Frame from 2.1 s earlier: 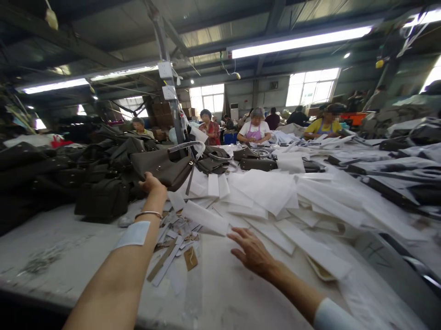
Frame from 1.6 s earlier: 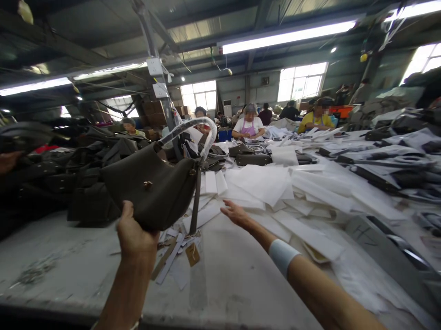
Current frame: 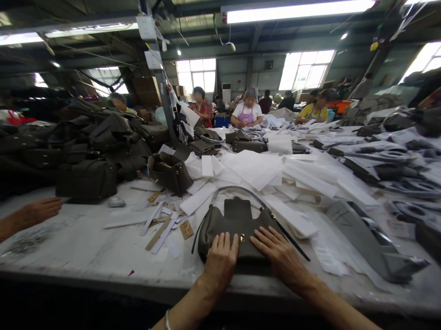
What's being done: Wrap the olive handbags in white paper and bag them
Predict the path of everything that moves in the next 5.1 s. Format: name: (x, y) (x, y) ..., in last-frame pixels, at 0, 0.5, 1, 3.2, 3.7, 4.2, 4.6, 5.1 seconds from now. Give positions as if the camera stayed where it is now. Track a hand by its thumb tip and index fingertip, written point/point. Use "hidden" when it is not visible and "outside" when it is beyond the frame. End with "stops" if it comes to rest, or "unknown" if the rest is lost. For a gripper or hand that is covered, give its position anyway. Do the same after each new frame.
white wrapping paper sheet: (255, 169) (255, 169) (255, 169) (255, 169) (247, 192) (234, 232) (236, 232) (240, 230)
right hand: (267, 251)/(250, 238) (240, 233)/(244, 236) unknown

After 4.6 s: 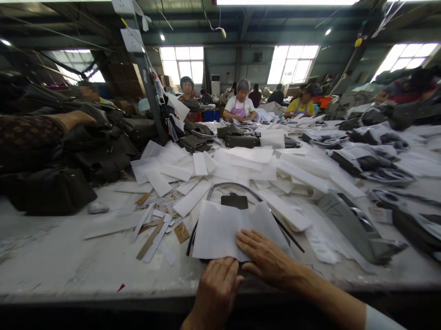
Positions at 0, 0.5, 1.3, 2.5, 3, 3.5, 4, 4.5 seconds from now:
olive handbag with gold clasp: (236, 231) (236, 228) (235, 229) (236, 232) (236, 233) (236, 238) stops
left hand: (241, 273)/(242, 262) (237, 236)/(241, 226) (236, 235)/(238, 236) (234, 221)/(236, 220) (229, 214)/(228, 217) (226, 210)/(226, 212) (224, 211)/(226, 212) (231, 223)/(242, 224)
right hand: (243, 267)/(235, 243) (248, 246)/(239, 240) (243, 233)/(243, 238) (239, 216)/(238, 219) (236, 213)/(239, 219) (238, 210)/(241, 214) (249, 199)/(244, 199) (236, 214)/(242, 220)

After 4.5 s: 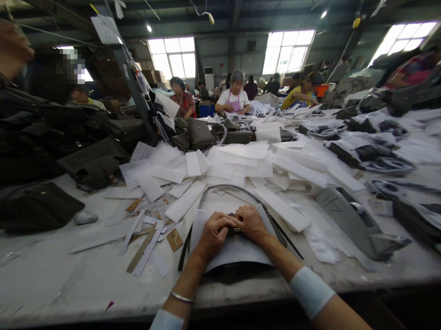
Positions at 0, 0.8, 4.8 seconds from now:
olive handbag with gold clasp: (233, 242) (233, 240) (233, 232)
left hand: (226, 228)/(236, 229) (241, 258)/(243, 242) (230, 261)/(245, 249)

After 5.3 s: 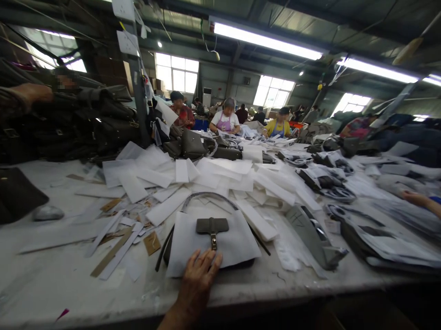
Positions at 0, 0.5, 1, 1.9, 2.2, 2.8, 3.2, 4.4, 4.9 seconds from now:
white-wrapped shoulder strap: hidden (315, 304) (235, 262) (231, 263) (231, 264) hidden hidden hidden hidden
folded white foam strip: (256, 220) (256, 220) (256, 220) (256, 220) (256, 220) (256, 220) (256, 220) (205, 245) (214, 243)
left hand: (209, 268)/(222, 254) (211, 260)/(222, 257) (218, 270)/(223, 254) (216, 267)/(223, 250) (216, 259)/(223, 251) (216, 261)/(224, 252) (213, 264)/(227, 251) (215, 268)/(226, 255) (212, 271)/(219, 263)

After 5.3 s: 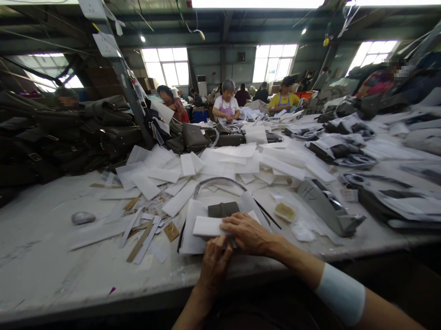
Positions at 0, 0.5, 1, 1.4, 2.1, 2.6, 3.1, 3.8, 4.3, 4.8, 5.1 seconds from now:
white wrapping paper sheet: (219, 225) (219, 225) (219, 225) (219, 225) (219, 225) (219, 225) (221, 221) (222, 219) stops
folded white foam strip: (225, 226) (226, 224) (227, 228) (226, 227) (227, 228) (227, 226) (227, 223) (227, 220) stops
left hand: (226, 248)/(231, 242) (228, 235)/(235, 219) (233, 243)/(238, 227) (235, 243)/(237, 226) (232, 236)/(238, 228) (231, 243)/(240, 230) (230, 241)/(238, 228) (234, 236)/(237, 223) (238, 236)/(236, 222) (237, 235)/(239, 226) (236, 237)/(240, 229)
right hand: (236, 238)/(220, 229) (232, 238)/(223, 228) (246, 239)/(236, 226) (244, 253)/(236, 225) (244, 235)/(234, 224) (249, 233)/(236, 225) (245, 248)/(236, 224) (249, 202)/(249, 196) (242, 196)/(239, 190) (242, 190)/(240, 185) (229, 231)/(222, 216)

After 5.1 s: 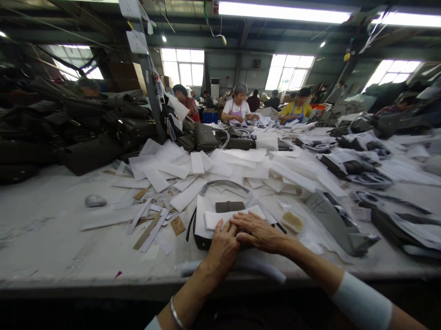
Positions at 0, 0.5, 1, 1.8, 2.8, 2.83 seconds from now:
folded white foam strip: (234, 218) (233, 222) (233, 220) (229, 222) (231, 227) (231, 227)
left hand: (243, 239)/(246, 232) (205, 207)/(203, 201) (199, 204)/(200, 200) (217, 228)/(226, 224) (234, 248)/(239, 229) (233, 248)/(239, 228)
right hand: (237, 232)/(230, 217) (236, 238)/(232, 220) (239, 227)/(233, 212) (236, 230)/(232, 212) (242, 246)/(236, 227) (242, 246)/(237, 227)

